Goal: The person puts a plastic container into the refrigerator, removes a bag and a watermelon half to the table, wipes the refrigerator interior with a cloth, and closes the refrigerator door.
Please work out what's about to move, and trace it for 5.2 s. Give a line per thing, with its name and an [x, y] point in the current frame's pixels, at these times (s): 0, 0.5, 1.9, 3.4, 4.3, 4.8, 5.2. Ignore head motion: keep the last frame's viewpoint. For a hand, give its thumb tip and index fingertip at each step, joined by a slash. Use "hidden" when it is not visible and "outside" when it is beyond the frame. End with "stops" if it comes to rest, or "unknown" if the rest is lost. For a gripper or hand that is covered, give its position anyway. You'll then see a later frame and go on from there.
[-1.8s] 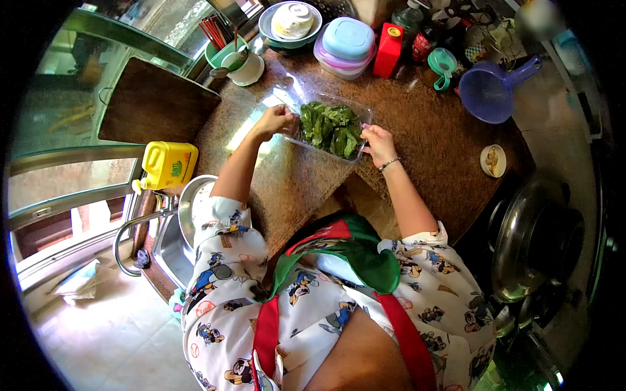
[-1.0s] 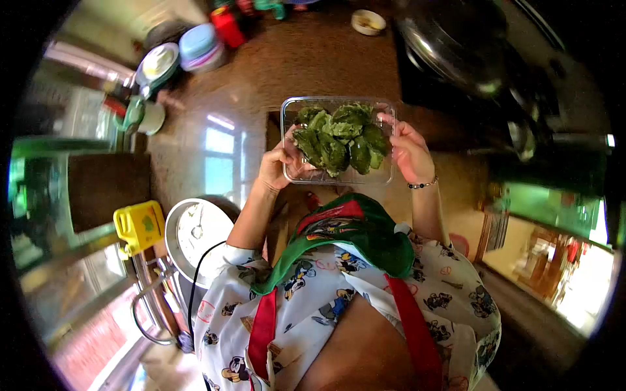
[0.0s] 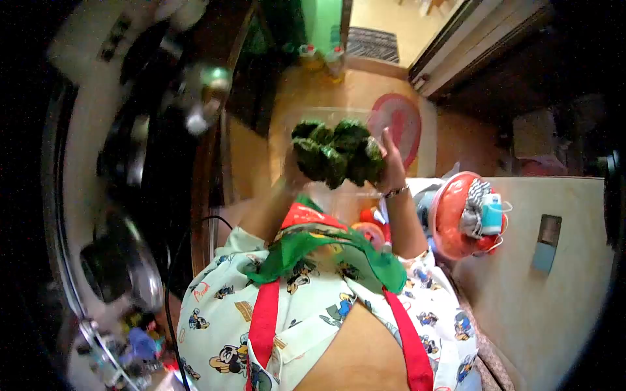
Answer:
clear plastic container of leafy greens: [335, 153] [378, 22] outside outside outside outside outside
left hand: [298, 140]/[320, 132] [369, 8]/[385, 16] outside outside outside outside outside
right hand: [388, 129]/[354, 133] [442, 37]/[437, 39] outside unknown

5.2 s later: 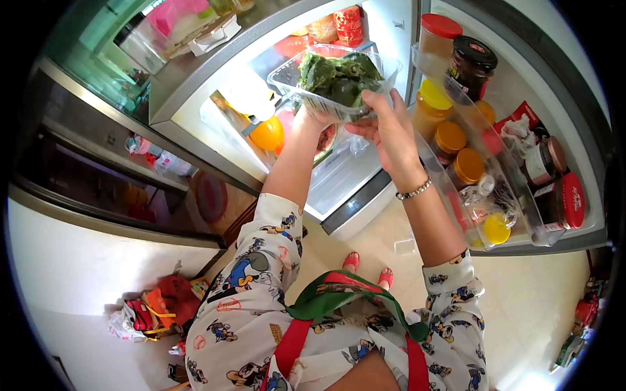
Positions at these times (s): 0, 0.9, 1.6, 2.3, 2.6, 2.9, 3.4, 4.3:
clear plastic container of leafy greens: [335, 80] [309, 62] [318, 64] [305, 59] [305, 57] [289, 49] [274, 47] [273, 61]
left hand: [320, 67]/[352, 68] [316, 126]/[312, 115] [307, 89]/[299, 86] [296, 83]/[288, 82] [293, 79]/[286, 79] [281, 70]/[273, 65] [318, 167]/[316, 160] [355, 220]/[354, 216]
right hand: [370, 93]/[371, 91] [347, 50]/[349, 54] [361, 47]/[359, 55] [329, 61]/[338, 44] [328, 59]/[336, 46] [291, 67]/[317, 56] [261, 62]/[296, 36] [317, 86]/[325, 83]

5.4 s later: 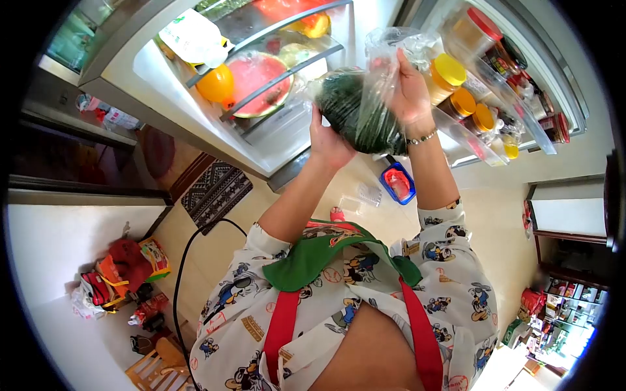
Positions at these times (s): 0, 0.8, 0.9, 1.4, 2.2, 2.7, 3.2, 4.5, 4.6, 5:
clear plastic bag of dark green vegetables: [362, 106] [381, 115] [369, 122] [233, 271] [115, 305] [102, 321] [171, 297] [374, 173] [341, 242] [341, 310]
left hand: [316, 100]/[356, 92] [313, 95]/[354, 77] [310, 102]/[347, 84] [236, 221]/[248, 196] [121, 296]/[117, 278] [115, 297]/[108, 277] [187, 225]/[196, 213] [365, 170]/[369, 157] [338, 213]/[335, 205] [337, 262]/[333, 257]
right hand: [401, 52]/[380, 52] [386, 46]/[396, 53] [376, 55]/[389, 64] [222, 201]/[219, 195] [81, 250]/[85, 252] [78, 300]/[79, 299] [149, 300]/[141, 282] [360, 144]/[357, 138] [324, 189]/[317, 181] [338, 240]/[327, 231]

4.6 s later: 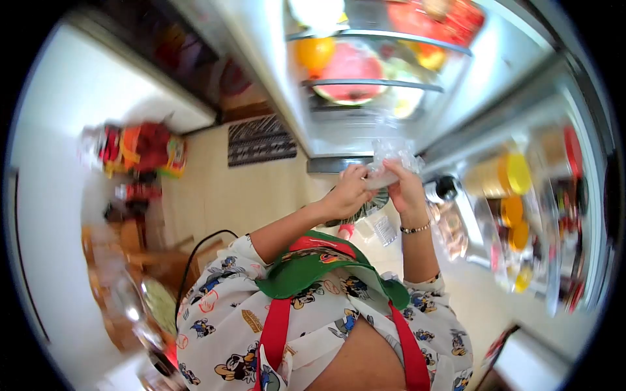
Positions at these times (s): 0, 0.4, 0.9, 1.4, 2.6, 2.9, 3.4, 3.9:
clear plastic bag of dark green vegetables: [372, 194] [371, 189] [252, 219] [168, 264] hidden hidden hidden hidden
watermelon half: [349, 72] [349, 72] [349, 72] [349, 72] [349, 72] [349, 72] [349, 72] [437, 69]
left hand: [380, 192]/[384, 185] [335, 224]/[336, 218] [190, 256]/[198, 262] [123, 287]/[129, 287] [102, 220]/[102, 215] [238, 194]/[243, 190] [383, 83]/[391, 88] [389, 71]/[396, 71]
right hand: [392, 166]/[393, 158] [357, 208]/[357, 195] [268, 220]/[270, 219] [227, 227]/[230, 226] [300, 211]/[301, 218] [355, 170]/[353, 170] [438, 113]/[433, 110] [454, 112]/[441, 101]

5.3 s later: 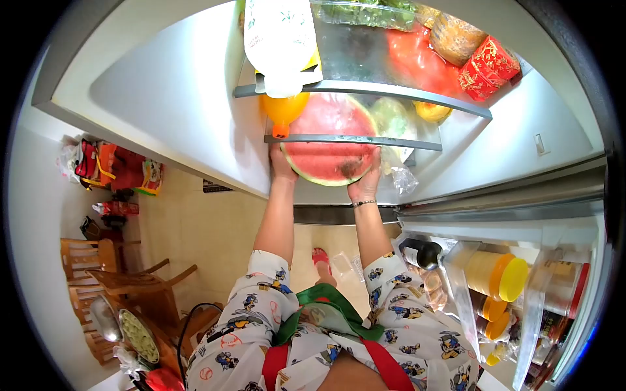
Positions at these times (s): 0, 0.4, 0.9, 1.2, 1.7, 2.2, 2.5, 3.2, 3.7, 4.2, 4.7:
clear plastic bag of dark green vegetables: hidden hidden hidden hidden [143, 320] [143, 320] [143, 320] [143, 320] [143, 320] [143, 326] [118, 331]
watermelon half: [329, 140] [331, 167] [312, 271] [227, 330] [180, 376] [161, 385] outside outside [164, 388] stops
left hand: [277, 133]/[291, 125] [281, 151]/[301, 145] [250, 254]/[274, 245] [191, 331]/[206, 320] [170, 384]/[170, 378] outside outside outside outside outside outside
right hand: [380, 150]/[363, 141] [381, 181]/[364, 172] [372, 280]/[355, 258] [281, 336]/[258, 318] [176, 374]/[173, 366] [141, 371]/[150, 372] outside [155, 385]/[161, 387] [136, 368]/[137, 363] [128, 350]/[127, 346] [104, 358]/[105, 358]

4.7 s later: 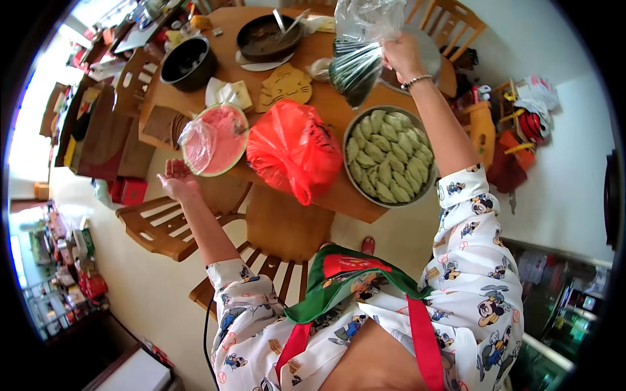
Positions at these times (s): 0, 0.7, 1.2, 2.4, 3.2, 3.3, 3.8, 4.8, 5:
clear plastic bag of dark green vegetables: [357, 61] [469, 293] [455, 341] [454, 331] [450, 321] [443, 319] [378, 333] [353, 320] [355, 320]
left hand: [160, 176]/[171, 160] [491, 321]/[487, 324] [474, 371]/[468, 373] [457, 368]/[458, 364] [472, 369]/[470, 369] [465, 365]/[463, 365] [407, 366]/[405, 364] [379, 338]/[381, 330] [381, 337]/[380, 334]
right hand: [382, 43]/[380, 47] [503, 350]/[501, 351] [480, 390]/[481, 389] outside [385, 384]/[383, 383] [391, 377]/[389, 375] [388, 373]/[387, 365] [365, 345]/[363, 341] [365, 344]/[364, 340]

